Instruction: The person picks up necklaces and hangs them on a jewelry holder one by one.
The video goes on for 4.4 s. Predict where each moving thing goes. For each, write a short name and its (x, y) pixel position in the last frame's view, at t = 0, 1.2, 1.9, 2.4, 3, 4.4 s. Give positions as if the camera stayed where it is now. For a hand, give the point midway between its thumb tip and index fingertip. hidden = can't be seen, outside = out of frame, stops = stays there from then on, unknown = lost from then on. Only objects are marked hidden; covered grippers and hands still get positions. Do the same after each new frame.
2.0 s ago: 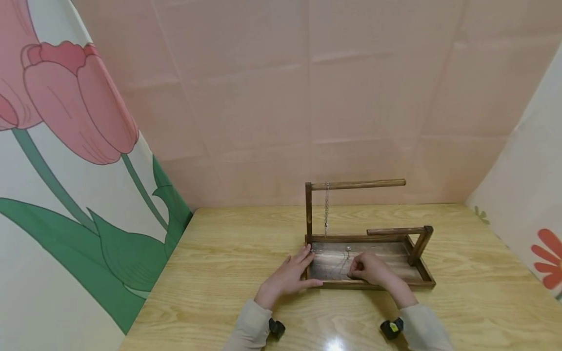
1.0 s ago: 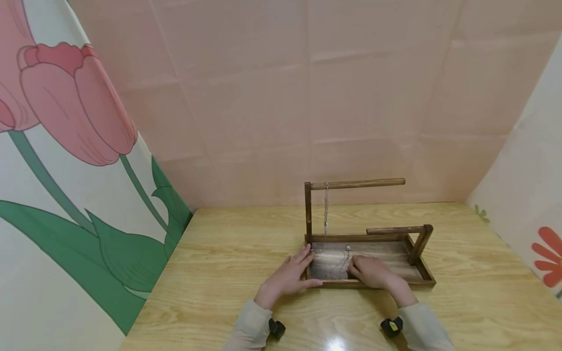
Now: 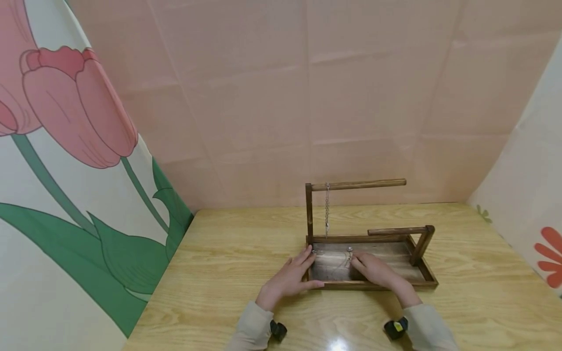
right hand: (364, 263) (360, 258) (359, 257) (358, 255) (357, 252) (356, 241)

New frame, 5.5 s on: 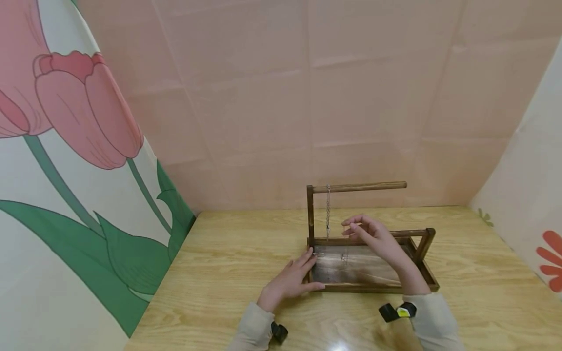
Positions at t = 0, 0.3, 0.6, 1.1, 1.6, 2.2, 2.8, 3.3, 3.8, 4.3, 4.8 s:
thin gold necklace with small pendant: (345, 250) (342, 248) (346, 244) (346, 242) (353, 235) (359, 229) (363, 227) (367, 226) (379, 223) (386, 220) (392, 217)
right hand: (360, 226) (360, 224) (360, 221) (362, 215) (366, 209) (371, 205) (378, 201) (384, 200) (393, 200) (401, 199) (409, 197)

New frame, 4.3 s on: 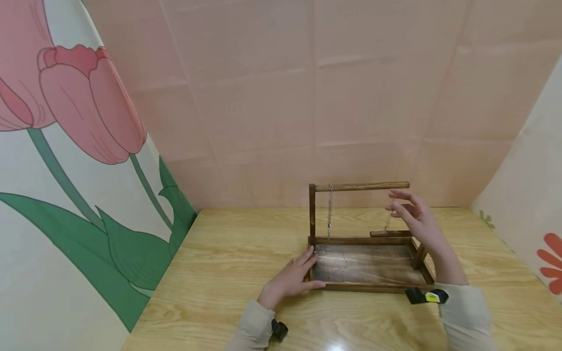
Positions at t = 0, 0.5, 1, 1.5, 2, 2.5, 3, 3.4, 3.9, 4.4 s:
thin gold necklace with small pendant: (388, 220) (394, 217) (402, 215) (406, 211) (405, 208) (403, 207) (399, 205) (393, 207) (387, 207) (378, 207)
right hand: (404, 199) (411, 197) (418, 195) (421, 190) (420, 185) (418, 181) (412, 179) (407, 180) (401, 180) (392, 182)

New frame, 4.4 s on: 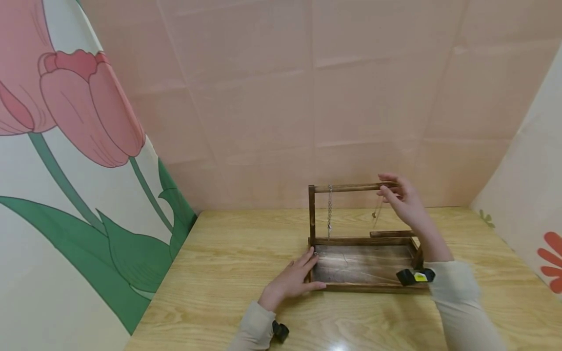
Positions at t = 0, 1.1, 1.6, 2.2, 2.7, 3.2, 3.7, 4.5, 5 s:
thin gold necklace with small pendant: (378, 208) (365, 209) (359, 209) (356, 208) stops
right hand: (391, 182) (379, 183) (374, 185) (371, 186) (370, 190) (369, 196) (369, 198) (369, 203) (369, 208)

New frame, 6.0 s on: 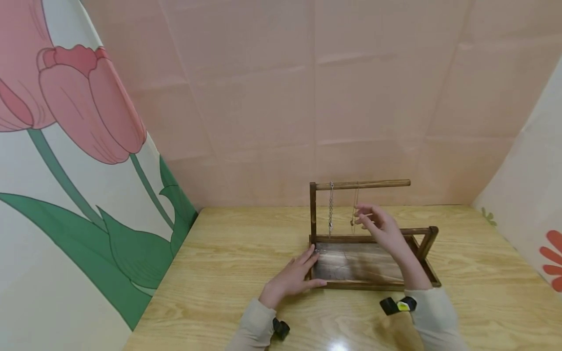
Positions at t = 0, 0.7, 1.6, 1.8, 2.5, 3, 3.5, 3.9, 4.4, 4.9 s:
right hand: (368, 211) (366, 217) (355, 226) (354, 228) (348, 238) (346, 243) (346, 248) (346, 251) (349, 259) (349, 263)

